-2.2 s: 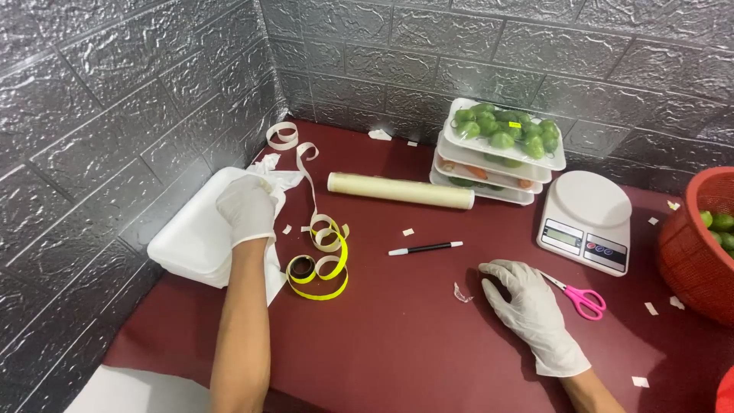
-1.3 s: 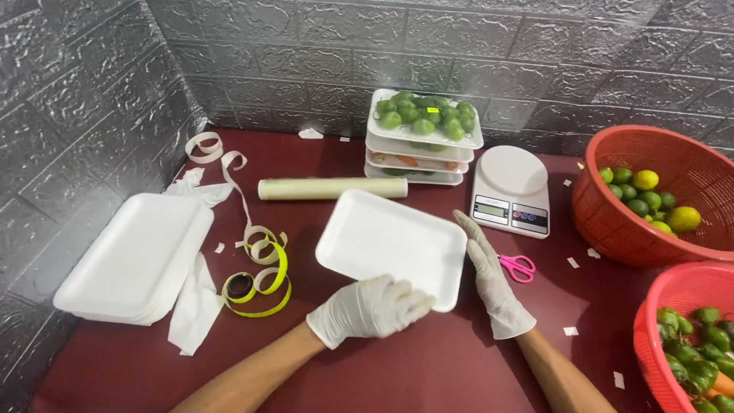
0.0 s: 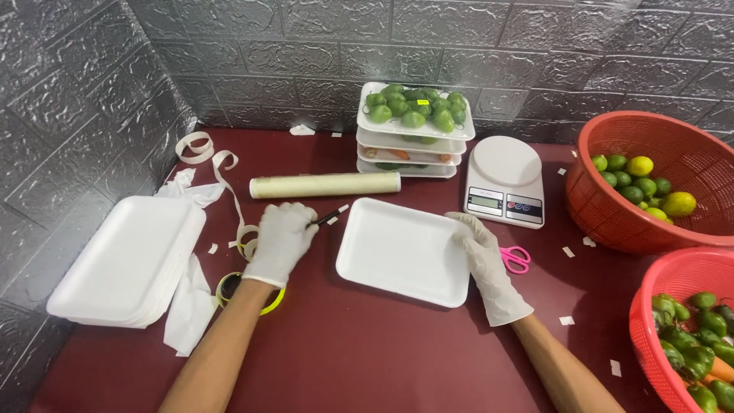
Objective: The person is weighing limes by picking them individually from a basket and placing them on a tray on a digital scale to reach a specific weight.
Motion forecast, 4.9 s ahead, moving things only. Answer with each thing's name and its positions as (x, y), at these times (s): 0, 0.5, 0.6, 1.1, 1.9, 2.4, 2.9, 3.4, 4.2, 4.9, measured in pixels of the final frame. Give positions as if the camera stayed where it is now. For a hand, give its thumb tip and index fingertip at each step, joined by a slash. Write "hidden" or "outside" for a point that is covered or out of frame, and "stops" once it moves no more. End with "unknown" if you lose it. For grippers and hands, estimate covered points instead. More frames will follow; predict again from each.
white foam tray: (405, 251) (391, 257) stops
black pen with white ends: (325, 218) (306, 212) stops
white paper tissue: (189, 307) (189, 307) (189, 307) (201, 296) (285, 227) (354, 273) (347, 250) (334, 249) (356, 276) (380, 280)
left hand: (315, 230)/(310, 224) (205, 259)/(209, 246) (200, 268)/(198, 251) (209, 265)/(206, 248) (312, 222)/(314, 194) (346, 247)/(353, 240) (348, 250)/(354, 244) (342, 247)/(346, 250) (348, 278)/(346, 281) (383, 282)/(383, 286)
right hand: (452, 239)/(446, 213) (433, 254)/(431, 229) (432, 255)/(429, 233) (433, 251)/(429, 234) (419, 270)/(410, 252) (417, 274)/(409, 259) stops

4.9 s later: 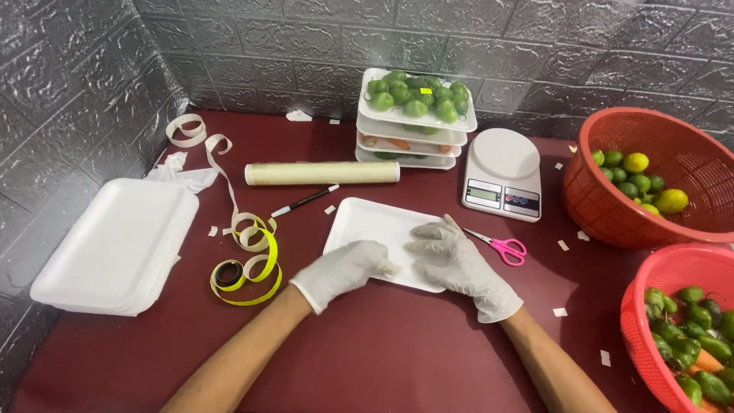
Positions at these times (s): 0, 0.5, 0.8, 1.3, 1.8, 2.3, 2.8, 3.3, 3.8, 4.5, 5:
white paper tissue: (384, 270) (380, 268) (381, 269) (376, 265) (290, 215) (310, 226) (304, 227) (336, 246) (344, 249) (295, 240) (331, 214)
left hand: (383, 271)/(383, 276) (380, 269)/(376, 268) (388, 276)/(389, 272) (381, 289)/(383, 261) (333, 258)/(328, 248) (323, 266)/(321, 262) (315, 277)/(327, 260) (326, 275)/(337, 251) (331, 280)/(344, 260) (335, 284)/(331, 254) (375, 257)/(376, 232)

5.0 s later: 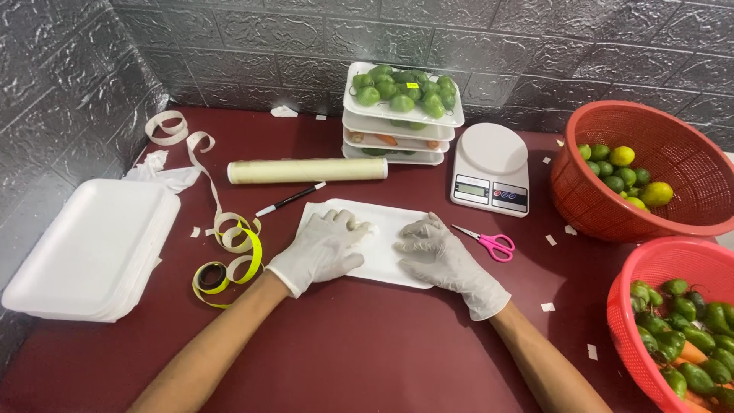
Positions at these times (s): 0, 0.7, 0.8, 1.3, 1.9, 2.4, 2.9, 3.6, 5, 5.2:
white foam tray: (376, 242) (374, 244) (374, 243) (374, 242) (373, 244) (373, 242) (373, 242) (372, 243) (353, 224) (353, 224)
white paper tissue: (318, 213) (305, 205) (298, 207) (306, 226) (355, 224) (351, 225) (323, 242) (285, 223) (276, 214) (276, 214)
left hand: (363, 257)/(365, 231) (358, 248)/(352, 222) (351, 250)/(342, 225) (355, 290)/(350, 260) (366, 301)/(372, 292) (369, 300)/(383, 285) (320, 249)/(322, 247) (277, 207)/(269, 189) (307, 230)/(296, 208) (311, 227)/(296, 203)
right hand: (404, 263)/(399, 248) (408, 258)/(403, 244) (403, 263)/(397, 247) (401, 263)/(397, 247) (408, 258)/(405, 247) (406, 263)/(403, 249) (402, 264)/(399, 246) (403, 260)/(398, 245) (462, 211)/(475, 190) (457, 213)/(472, 194)

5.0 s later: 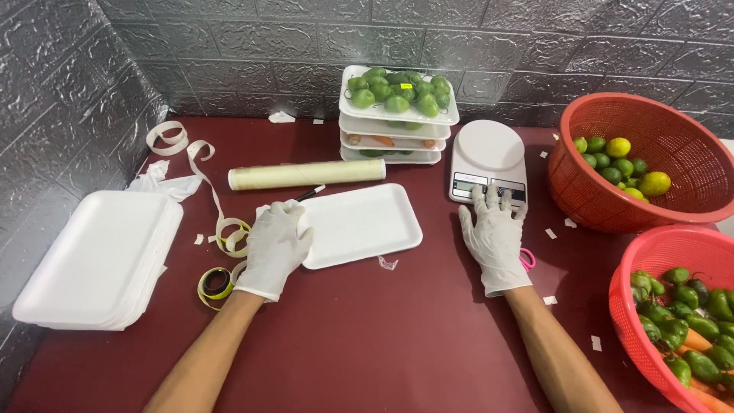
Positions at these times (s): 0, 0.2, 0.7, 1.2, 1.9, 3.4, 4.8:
white foam tray: (356, 226) (355, 227) (356, 227) (347, 214) (282, 133) (419, 199) (409, 213)
white digital kitchen scale: (489, 164) (488, 165) (487, 166) (474, 191) (440, 224) (403, 268) (403, 268)
left hand: (310, 234)/(299, 213) (313, 231)/(299, 208) (302, 224)/(284, 194) (286, 197)/(289, 186) (236, 176)/(233, 160) (377, 277)/(384, 266) (342, 230)/(348, 203)
right hand: (463, 209)/(475, 188) (458, 211)/(472, 192) (457, 212)/(476, 186) (430, 235)/(458, 213) (434, 225)/(479, 187) (468, 208)/(468, 211) (460, 209)/(460, 211)

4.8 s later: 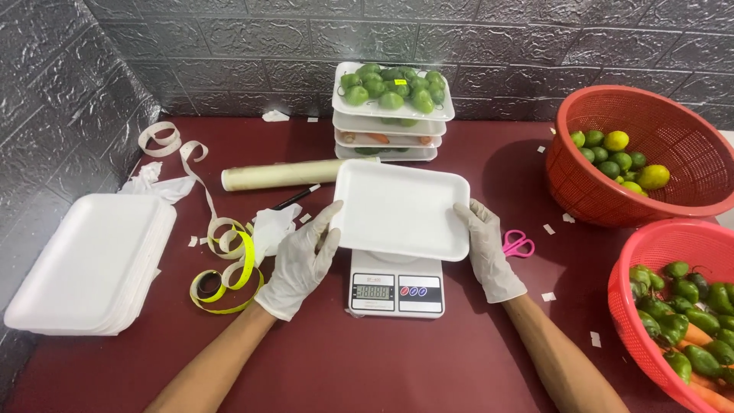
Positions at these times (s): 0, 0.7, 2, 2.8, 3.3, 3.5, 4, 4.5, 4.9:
white foam tray: (401, 211) (399, 216) (396, 225) stops
left hand: (333, 230)/(338, 202) (337, 232)/(342, 220) (307, 223)/(297, 259) (345, 282)/(320, 296) (410, 330)/(423, 290) (410, 328)/(420, 294) (409, 330)/(420, 291) (399, 343)/(396, 339) (383, 367)/(363, 360)
right hand: (454, 206)/(454, 208) (458, 206)/(458, 198) (473, 200)/(478, 209) (469, 197)/(475, 218) (468, 195)/(483, 220) (466, 196)/(483, 220) (466, 197)/(482, 222) (463, 199)/(469, 219) (473, 189)/(473, 196)

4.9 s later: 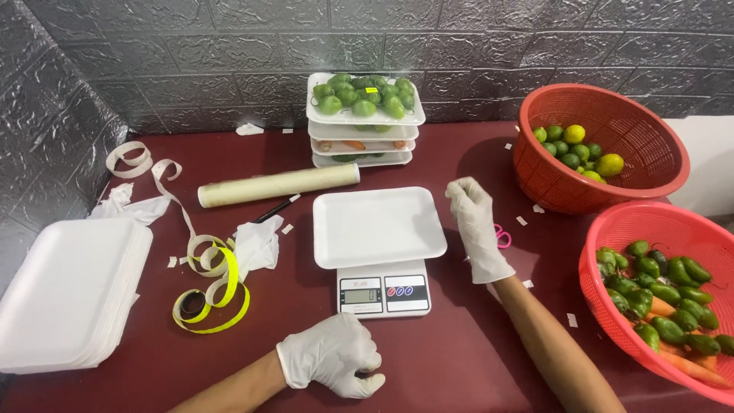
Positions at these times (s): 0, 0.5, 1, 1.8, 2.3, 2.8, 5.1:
dark green lime: hidden hidden hidden (551, 103) (367, 185) (350, 212) (358, 207)
right hand: (449, 187)/(449, 194) (526, 110)/(522, 99) (563, 172)/(565, 153) (542, 115)/(545, 101) (368, 201)/(355, 178) (357, 222)/(342, 208) (523, 118)/(530, 98)

